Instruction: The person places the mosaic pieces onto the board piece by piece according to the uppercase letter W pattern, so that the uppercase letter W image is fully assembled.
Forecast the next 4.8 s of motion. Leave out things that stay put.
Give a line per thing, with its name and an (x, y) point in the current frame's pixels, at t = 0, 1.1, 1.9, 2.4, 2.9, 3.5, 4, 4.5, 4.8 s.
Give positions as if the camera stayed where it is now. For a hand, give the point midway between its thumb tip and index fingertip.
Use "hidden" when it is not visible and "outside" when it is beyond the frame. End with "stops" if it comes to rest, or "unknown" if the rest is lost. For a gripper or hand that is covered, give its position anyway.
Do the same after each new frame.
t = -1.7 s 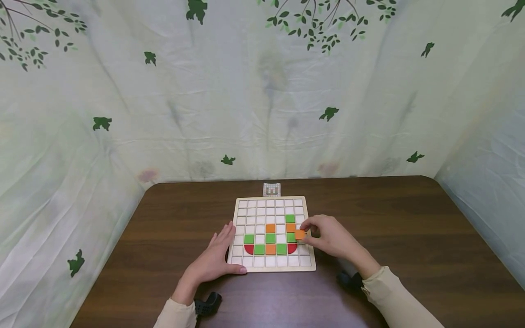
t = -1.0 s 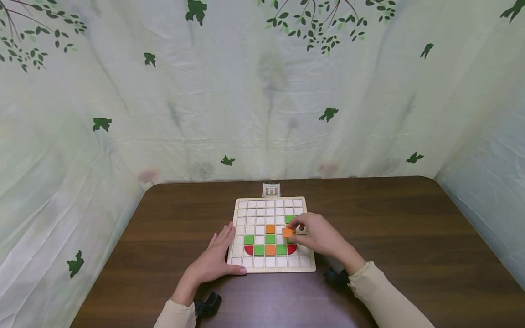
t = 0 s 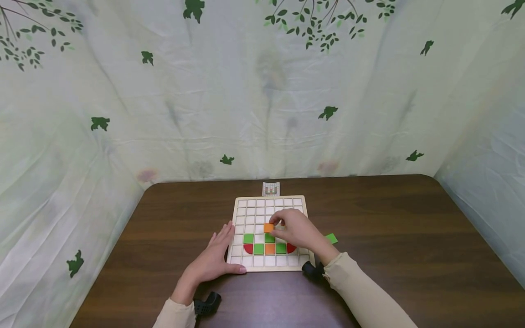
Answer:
orange square mosaic tile: (269, 228) (252, 227) stops
right hand: (262, 229) (246, 228) (242, 229) (244, 226) (261, 219) (288, 222) (306, 229) (322, 235) (325, 237)

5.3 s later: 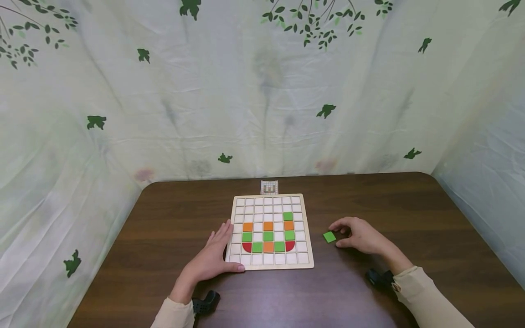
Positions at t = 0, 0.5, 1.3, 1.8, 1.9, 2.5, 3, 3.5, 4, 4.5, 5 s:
green square mosaic tile: (330, 237) (330, 237) (328, 233) (323, 232) (321, 232) (308, 228) (295, 225) (282, 222) (271, 219) (261, 217) (255, 215)
right hand: (325, 238) (323, 238) (323, 233) (318, 232) (316, 232) (303, 228) (289, 226) (276, 224) (264, 221) (255, 218) (248, 216)

